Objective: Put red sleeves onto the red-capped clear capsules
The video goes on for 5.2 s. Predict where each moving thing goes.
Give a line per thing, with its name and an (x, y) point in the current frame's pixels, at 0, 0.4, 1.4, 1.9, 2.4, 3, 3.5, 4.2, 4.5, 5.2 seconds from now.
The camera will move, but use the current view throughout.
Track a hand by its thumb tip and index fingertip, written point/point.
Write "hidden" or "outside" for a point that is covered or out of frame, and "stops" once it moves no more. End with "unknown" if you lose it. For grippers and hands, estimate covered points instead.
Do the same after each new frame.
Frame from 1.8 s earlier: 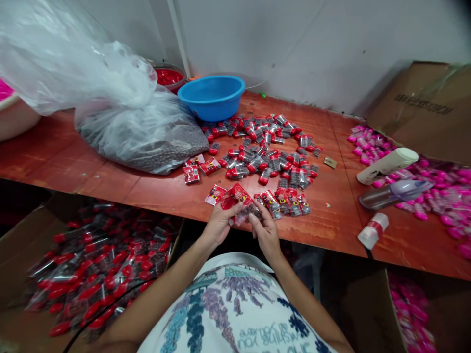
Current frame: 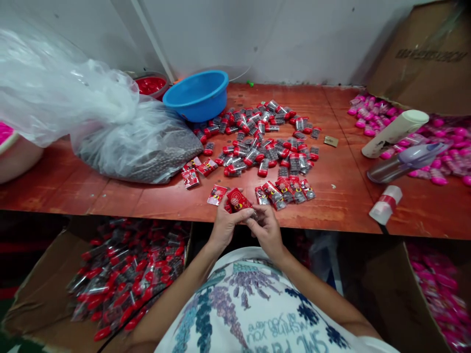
stack of red printed sleeves: (231, 202) (231, 203) (231, 203) (233, 200) (239, 202) (232, 197) (242, 197) (242, 199) (245, 203) (235, 196)
red-capped clear capsule: (247, 207) (254, 204) (252, 205) (250, 205) (256, 205) (250, 202) (254, 204) (259, 197) (279, 195) (273, 195)
left hand: (252, 210)/(241, 192) (248, 204)/(242, 198) (252, 206)/(245, 198) (253, 202)/(246, 193) (260, 208)/(253, 194) (249, 201)/(240, 182) (259, 203)/(250, 186) (261, 204)/(253, 190) (254, 199)/(250, 189) (245, 192)/(240, 190)
right hand: (248, 219)/(252, 208) (252, 214)/(253, 198) (253, 216)/(253, 201) (251, 217)/(256, 209) (255, 218)/(258, 203) (253, 216)/(256, 201) (256, 219)/(259, 201) (259, 212)/(261, 202) (281, 196)/(284, 186) (275, 178)/(266, 173)

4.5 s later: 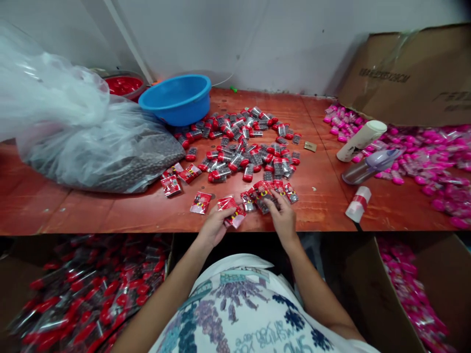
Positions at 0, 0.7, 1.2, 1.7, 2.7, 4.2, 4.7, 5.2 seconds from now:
stack of red printed sleeves: (230, 211) (220, 205) (213, 210) (212, 206) (203, 199) (215, 201) (211, 205) (223, 205)
red-capped clear capsule: hidden hidden (258, 175) (234, 200) (232, 205) (233, 201) (234, 203) (242, 203)
left hand: (239, 207)/(236, 196) (230, 200)/(225, 197) (218, 197)/(213, 198) (213, 189)/(211, 191) (224, 197)/(216, 192) (235, 205)/(224, 196) (234, 207)/(227, 195) (243, 209)/(236, 195)
right hand: (266, 202)/(269, 191) (260, 184)/(252, 179) (263, 173)/(258, 168) (241, 207)/(235, 194) (237, 216)/(233, 200) (241, 211)/(240, 203) (242, 213)/(243, 198) (249, 214)/(246, 202)

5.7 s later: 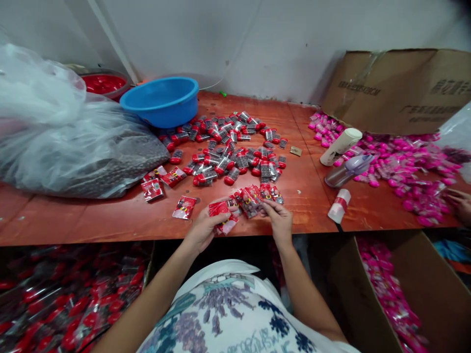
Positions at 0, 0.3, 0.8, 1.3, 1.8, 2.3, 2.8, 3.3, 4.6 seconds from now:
stack of red printed sleeves: (222, 214) (226, 213) (215, 206) (205, 211) (199, 211) (201, 209) (192, 205) stops
red-capped clear capsule: hidden hidden hidden hidden (266, 165) (222, 203) (221, 204) (223, 207) (219, 205)
left hand: (234, 213)/(230, 198) (237, 210)/(234, 201) (227, 202)/(223, 199) (206, 198)/(204, 199) (200, 196)/(197, 197) (204, 193)/(201, 195) (204, 194)/(199, 195) (211, 200)/(204, 195) (217, 206)/(209, 203)
right hand: (263, 204)/(262, 200) (264, 205)/(264, 198) (232, 207)/(229, 198) (262, 170)/(262, 163) (263, 168)/(268, 154) (218, 212)/(219, 190) (219, 214)/(219, 193) (220, 215)/(221, 202) (220, 216)/(221, 203)

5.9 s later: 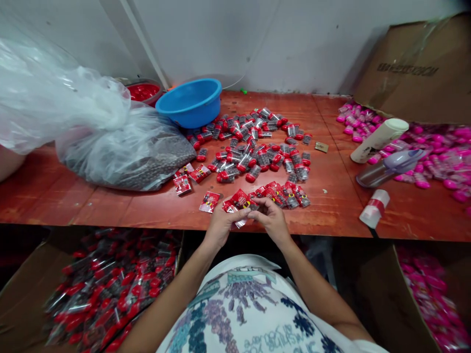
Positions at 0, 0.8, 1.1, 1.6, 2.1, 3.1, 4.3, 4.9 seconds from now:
stack of red printed sleeves: (232, 208) (235, 208) (239, 203) (231, 203) (231, 205) (225, 201) (219, 197) (224, 201)
red-capped clear capsule: (247, 204) (251, 200) (256, 195) (245, 202) hidden hidden hidden hidden
red-capped clear capsule: hidden hidden hidden (293, 178) (281, 177) (250, 203) stops
left hand: (250, 210)/(247, 201) (245, 205)/(243, 198) (247, 204)/(244, 195) (239, 198)/(237, 195) (235, 194)/(232, 194) (230, 190)/(225, 190) (241, 200)/(234, 194) (245, 204)/(236, 200)
right hand: (249, 213)/(251, 201) (245, 205)/(241, 200) (250, 203)/(246, 200) (296, 177)/(288, 175) (279, 187)/(274, 180) (251, 214)/(252, 192) (250, 216)/(247, 199) (251, 216)/(248, 203)

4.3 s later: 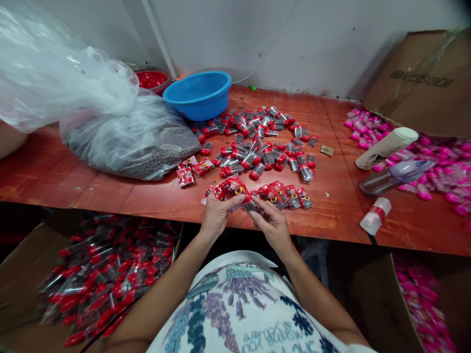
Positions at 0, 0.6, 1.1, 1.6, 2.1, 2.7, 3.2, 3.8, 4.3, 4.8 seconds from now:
stack of red printed sleeves: (224, 191) (229, 196) (228, 196) (226, 199) (222, 206) (226, 202) (221, 198) (217, 199) (219, 196) (220, 197)
red-capped clear capsule: (257, 172) (257, 172) (257, 172) (257, 172) (257, 172) (257, 172) (255, 172) (250, 184) (245, 195) (246, 195)
left hand: (246, 196)/(239, 190) (250, 201)/(241, 196) (247, 200)/(242, 193) (243, 205)/(236, 192) (231, 202)/(228, 194) (230, 201)/(228, 197) (226, 196)/(221, 190) (221, 189)/(218, 188) (226, 187)/(222, 187) (229, 188)/(225, 187)

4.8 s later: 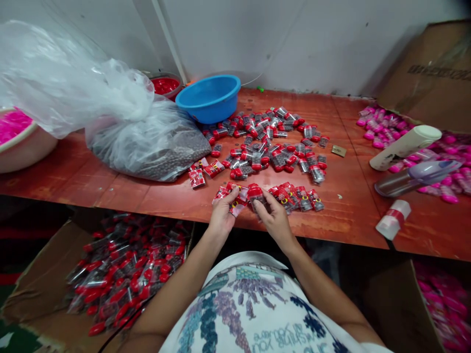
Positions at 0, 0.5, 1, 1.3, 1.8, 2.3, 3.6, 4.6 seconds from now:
stack of red printed sleeves: (231, 197) (230, 193) (231, 195) (232, 196) (230, 194) (235, 199) (222, 199) (246, 199)
red-capped clear capsule: (256, 196) (255, 198) (254, 202) (252, 203) (252, 202) (253, 202) (247, 204) hidden
red-capped clear capsule: hidden hidden hidden hidden hidden hidden (240, 173) (262, 204)
left hand: (241, 189)/(236, 188) (250, 195)/(242, 188) (253, 200)/(247, 192) (253, 202)/(247, 187) (252, 201)/(244, 194) (253, 203)/(249, 197) (230, 195)/(226, 194) (252, 185)/(251, 189)
right hand: (256, 203)/(255, 189) (255, 209)/(251, 190) (255, 211)/(255, 200) (256, 210)/(257, 202) (254, 212)/(255, 195) (258, 209)/(256, 200) (245, 172)/(243, 172) (262, 211)/(261, 207)

